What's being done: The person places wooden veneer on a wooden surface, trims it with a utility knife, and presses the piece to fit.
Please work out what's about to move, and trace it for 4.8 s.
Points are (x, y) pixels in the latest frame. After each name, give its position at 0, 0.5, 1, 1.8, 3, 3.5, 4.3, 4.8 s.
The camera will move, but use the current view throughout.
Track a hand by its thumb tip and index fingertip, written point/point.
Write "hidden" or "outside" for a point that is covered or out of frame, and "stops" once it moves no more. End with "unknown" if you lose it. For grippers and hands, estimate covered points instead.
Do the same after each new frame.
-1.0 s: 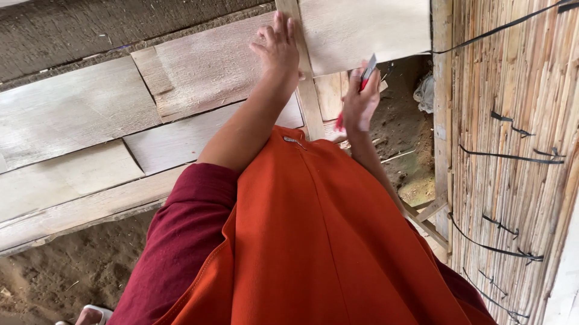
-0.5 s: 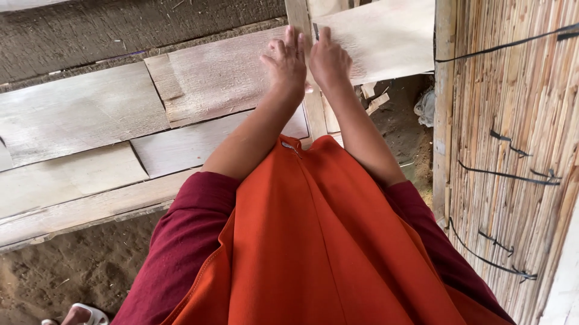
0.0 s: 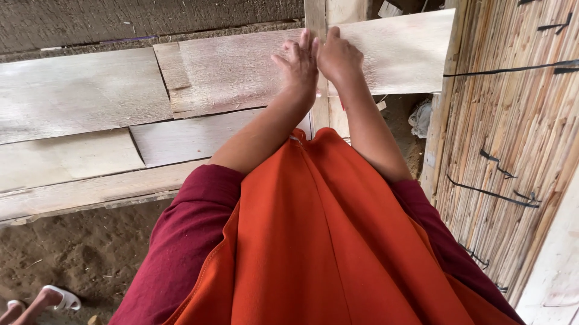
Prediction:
red utility knife: (342, 97) (328, 85) (328, 94) hidden (374, 109) (355, 115) (335, 122) (358, 123)
short pale veneer piece: (391, 54) (391, 54) (391, 54) (391, 54) (393, 59) (371, 50) (244, 38) (244, 54)
long narrow wooden strip: (319, 77) (319, 77) (319, 77) (319, 77) (319, 77) (319, 77) (322, 82) (352, 88)
left hand: (300, 91)/(316, 41) (304, 78)/(329, 43) (298, 90)/(327, 46) (297, 77)/(331, 42) (298, 91)/(324, 37) (291, 81)/(310, 44) (235, 75)/(224, 71) (234, 75)/(223, 74)
right hand: (317, 38)/(329, 39) (333, 103)/(330, 94) (331, 113)/(332, 100) (331, 116)/(333, 104) (385, 86)/(387, 91) (369, 84)/(373, 91) (314, 113)/(335, 97) (337, 106)/(363, 95)

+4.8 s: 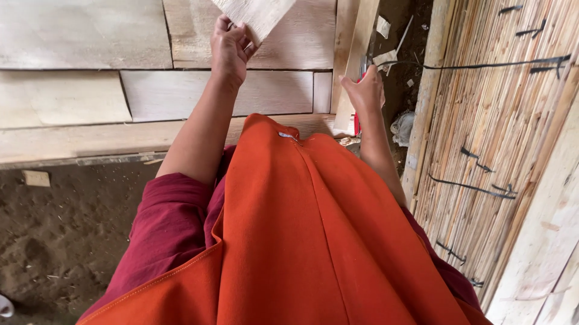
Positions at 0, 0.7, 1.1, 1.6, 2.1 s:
red utility knife: (360, 97) (343, 69) (329, 83) (309, 87) (287, 85)
short pale veneer piece: (257, 11) (278, 23) (257, 35) (243, 39) (220, 53)
long narrow wooden strip: (356, 61) (351, 38) stops
left hand: (245, 29)/(234, 24) (214, 41)/(187, 24) (248, 58)/(244, 51) (228, 69)/(224, 59) (177, 76)/(172, 56)
right hand: (342, 77)/(366, 71) (329, 53)/(362, 36) (311, 60)/(315, 52) (284, 79)/(292, 71) (271, 79)/(285, 53)

